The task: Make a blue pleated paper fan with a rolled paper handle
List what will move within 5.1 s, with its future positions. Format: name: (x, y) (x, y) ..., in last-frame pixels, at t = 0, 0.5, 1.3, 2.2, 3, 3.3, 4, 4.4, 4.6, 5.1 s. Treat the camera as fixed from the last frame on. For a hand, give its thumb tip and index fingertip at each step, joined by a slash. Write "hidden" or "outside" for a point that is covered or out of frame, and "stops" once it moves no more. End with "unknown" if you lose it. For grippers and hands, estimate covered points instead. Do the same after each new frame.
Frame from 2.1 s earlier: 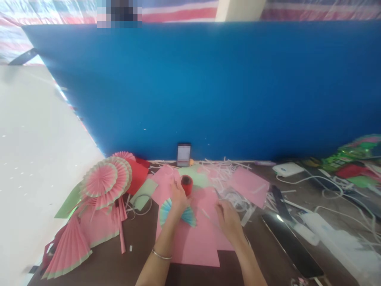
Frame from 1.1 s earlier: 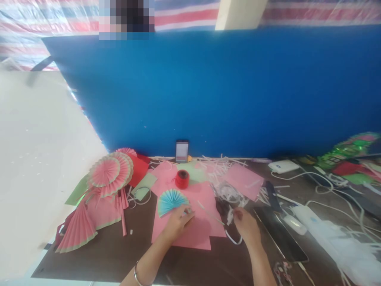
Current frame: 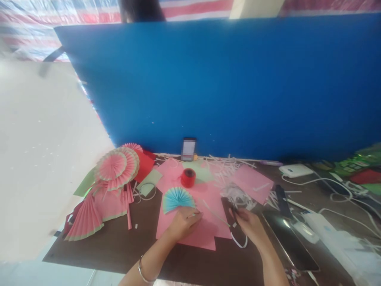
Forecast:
black-handled scissors: (233, 213) (213, 211) hidden (200, 200) (221, 212) (234, 200) (234, 206) stops
red thread spool: (188, 178) (188, 178) (188, 178) (188, 178) (188, 178) (188, 178) (173, 165) stops
left hand: (199, 218)/(203, 216) (198, 219)/(204, 218) (200, 221)/(205, 220) (200, 220)/(205, 220) (205, 231)/(209, 228) (206, 227)/(208, 226) (163, 206)/(167, 216) (162, 191)/(167, 193) (178, 194)/(182, 200) (179, 192)/(180, 200)
right hand: (233, 210)/(235, 214) (212, 208)/(218, 216) unknown

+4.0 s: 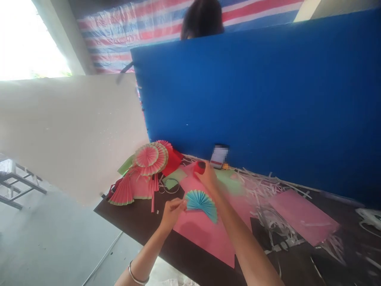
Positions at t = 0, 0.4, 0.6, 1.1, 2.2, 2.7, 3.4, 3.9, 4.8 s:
blue pleated paper fan: (201, 203) (201, 203) (199, 201) (204, 204) (203, 198) (204, 191) (205, 196) (205, 198) (204, 202)
left hand: (185, 201)/(187, 212) (188, 187)/(191, 191) (202, 194)/(205, 202) (203, 194)/(202, 203) (197, 201)/(197, 192) (196, 197)/(195, 191) (197, 199)/(198, 197) (199, 200)/(197, 190) (200, 203)/(200, 199)
right hand: (197, 171)/(203, 161) (201, 186)/(194, 180) (202, 200)/(195, 201) (220, 205)/(216, 214) (236, 209)/(234, 207) (210, 206)/(209, 207) (206, 204)/(205, 206) (210, 203)/(209, 205) (209, 205)/(207, 209)

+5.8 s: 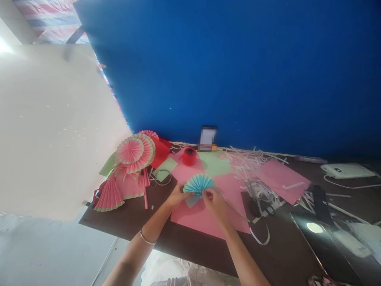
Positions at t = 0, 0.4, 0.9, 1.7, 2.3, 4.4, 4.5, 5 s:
left hand: (196, 194)/(195, 189) (196, 195)/(194, 189) (194, 191)/(192, 185) (193, 188)/(191, 183) (190, 185)/(187, 177) (211, 221)/(215, 214) (214, 198)/(214, 189) (219, 202)/(215, 201)
right hand: (204, 190)/(204, 194) (204, 190)/(203, 194) (206, 193)/(206, 194) (209, 194)/(207, 197) (221, 187)/(221, 194) (222, 191)/(222, 197) (228, 188)/(229, 198) (215, 184)/(212, 190)

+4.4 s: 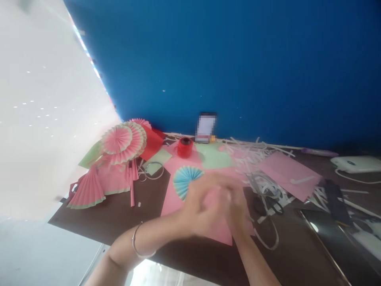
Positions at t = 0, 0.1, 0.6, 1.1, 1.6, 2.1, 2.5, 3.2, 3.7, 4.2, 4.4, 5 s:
blue pleated paper fan: (187, 181) (187, 181) (187, 181) (187, 181) (187, 181) (187, 181) (187, 181) (196, 176) (189, 164) (196, 177) (205, 177) (216, 175)
left hand: (209, 220)/(213, 211) (213, 191)/(213, 181) (219, 197)/(214, 196) (199, 186)/(200, 193) (196, 198)/(201, 194) (196, 197)/(200, 198) (195, 193)/(195, 199) (185, 188)/(194, 181) (181, 172)/(184, 175) (186, 170)/(196, 173) (205, 181)/(208, 179) (212, 180)/(211, 178)
right hand: (222, 184)/(222, 192) (229, 179)/(231, 192) (214, 176)/(211, 183) (214, 181)/(212, 183) (208, 197)/(207, 180) (204, 197)/(201, 198) (204, 199)/(198, 198) (205, 200)/(200, 199) (206, 202)/(200, 201) (203, 206)/(200, 208) (211, 201)/(208, 202) (221, 191)/(218, 187)

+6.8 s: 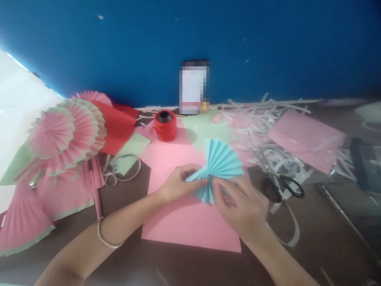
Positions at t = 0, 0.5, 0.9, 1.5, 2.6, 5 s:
blue pleated paper fan: (215, 169) (215, 169) (215, 170) (216, 171) (217, 171) (228, 173)
left hand: (208, 180)/(210, 174) (208, 181)/(210, 174) (209, 182)/(211, 174) (211, 186)/(212, 175) (211, 184)/(212, 175) (205, 188)/(205, 179)

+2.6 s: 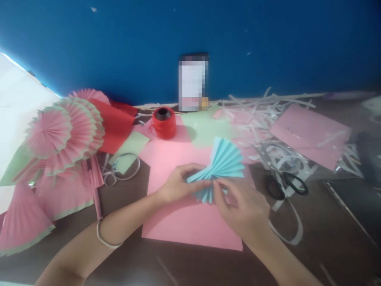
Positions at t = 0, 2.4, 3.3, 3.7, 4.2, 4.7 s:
blue pleated paper fan: (217, 168) (229, 170) (213, 172) (214, 171) stops
left hand: (212, 182)/(212, 173) (205, 186)/(205, 177) (205, 175)/(207, 168) stops
right hand: (218, 184)/(217, 183) (219, 184)/(219, 175) (217, 183)/(212, 182) (219, 181)/(219, 177) (216, 184)/(215, 177) (215, 185)/(213, 176)

